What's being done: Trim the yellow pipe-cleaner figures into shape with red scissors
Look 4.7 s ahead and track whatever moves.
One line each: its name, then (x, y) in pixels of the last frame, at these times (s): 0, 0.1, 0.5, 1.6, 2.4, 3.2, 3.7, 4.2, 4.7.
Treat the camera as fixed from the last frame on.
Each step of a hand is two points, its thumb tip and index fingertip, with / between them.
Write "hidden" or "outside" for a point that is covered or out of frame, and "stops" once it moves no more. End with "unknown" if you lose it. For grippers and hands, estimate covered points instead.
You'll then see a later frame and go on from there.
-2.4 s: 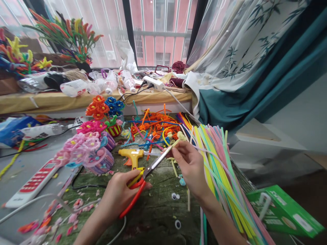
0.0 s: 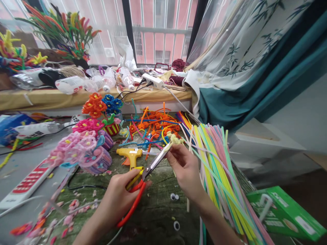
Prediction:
left hand: (151, 182)/(137, 192) (150, 181)/(138, 191) (151, 182)/(136, 192) (148, 181)/(135, 192) (142, 187)/(140, 180) (150, 181)/(141, 191) (149, 181)/(139, 193) (146, 180)/(136, 194) (146, 187)/(138, 190)

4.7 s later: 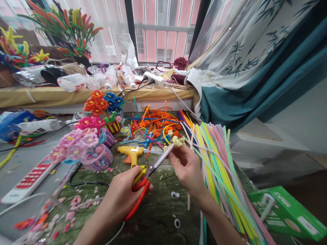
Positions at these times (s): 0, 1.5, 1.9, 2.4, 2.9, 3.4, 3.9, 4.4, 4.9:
red and yellow scissors: (150, 169) (149, 171) (144, 168) (144, 166) (147, 166) (148, 167) (148, 168) stops
left hand: (147, 185)/(139, 187) (150, 181)/(138, 187) (147, 177)/(135, 186) (143, 181)/(139, 177) (149, 176)/(140, 177) (146, 176)/(137, 178) (148, 176)/(139, 183) (149, 177)/(139, 189) (149, 177)/(141, 189)
right hand: (166, 155)/(167, 155) (169, 153)/(168, 154) (170, 151)/(169, 154) (171, 148)/(171, 152) (167, 151)/(169, 152) (171, 150)/(172, 149) (171, 150)/(170, 148) (170, 150)/(170, 149) (168, 151)/(171, 149)

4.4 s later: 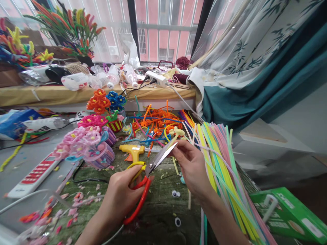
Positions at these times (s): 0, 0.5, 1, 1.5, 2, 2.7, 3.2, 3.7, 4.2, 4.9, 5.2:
left hand: (150, 175)/(140, 187) (150, 176)/(142, 187) (150, 176)/(142, 188) (150, 175)/(142, 187) (149, 175)/(141, 187) (148, 176)/(139, 188) (150, 176)/(141, 186) (150, 178)/(142, 184) (150, 178)/(141, 186) (148, 178)/(141, 183) (147, 183)/(142, 183)
right hand: (171, 148)/(171, 148) (170, 150)/(172, 147) (170, 149)/(170, 148) (171, 150)/(171, 150) (170, 149)/(171, 149) (171, 149)/(171, 149) (171, 149)/(170, 149) (167, 152)/(167, 152) (166, 153)/(166, 153) (166, 153)/(166, 152) (171, 151)/(171, 150)

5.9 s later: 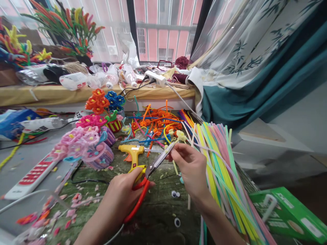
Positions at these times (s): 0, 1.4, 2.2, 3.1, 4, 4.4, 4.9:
red and yellow scissors: (149, 170) (148, 171) (149, 171) (147, 171) (143, 165) (141, 163) (149, 168)
left hand: (149, 180)/(141, 186) (147, 180)/(137, 189) (147, 183)/(144, 184) (145, 180)/(137, 185) (141, 180)/(137, 179) (140, 180)/(140, 172) (148, 176)/(139, 183)
right hand: (170, 150)/(171, 149) (172, 152)/(170, 153) (169, 153)/(168, 154) (171, 153)/(169, 157) (171, 150)/(171, 152) (171, 151)/(172, 152) (168, 153)/(169, 153)

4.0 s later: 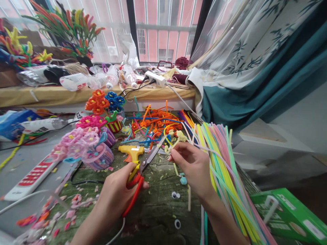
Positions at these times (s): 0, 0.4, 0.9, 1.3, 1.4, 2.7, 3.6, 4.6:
red and yellow scissors: (143, 166) (141, 164) (148, 169) stops
left hand: (141, 181)/(137, 180) (140, 182)/(140, 173) (148, 177)/(139, 185) (148, 177)/(137, 189) (147, 177)/(137, 189) (142, 185)/(138, 185) (147, 177)/(139, 186) (145, 182)/(138, 186)

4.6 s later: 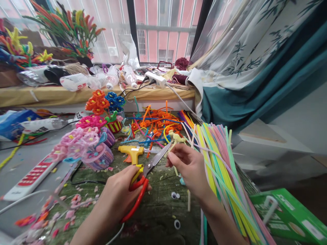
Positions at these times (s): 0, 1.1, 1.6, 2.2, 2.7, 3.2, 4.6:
red and yellow scissors: (148, 168) (133, 166) (132, 164) (131, 161) (140, 168) (140, 167) (149, 179)
pale yellow pipe-cleaner figure: (177, 140) (155, 157) (158, 161) (156, 161) (178, 143) (182, 142) (184, 142)
left hand: (145, 182)/(137, 186) (149, 173)/(144, 186) (147, 176)/(141, 192) (143, 172)/(140, 197) (148, 183)/(146, 183) (147, 180)/(142, 178) (153, 191)/(140, 204)
right hand: (168, 153)/(170, 156) (144, 174)/(148, 172) (151, 169)/(150, 170) (158, 164)/(159, 158) (177, 146)/(179, 143) (179, 145)/(184, 141) (181, 145)/(185, 141)

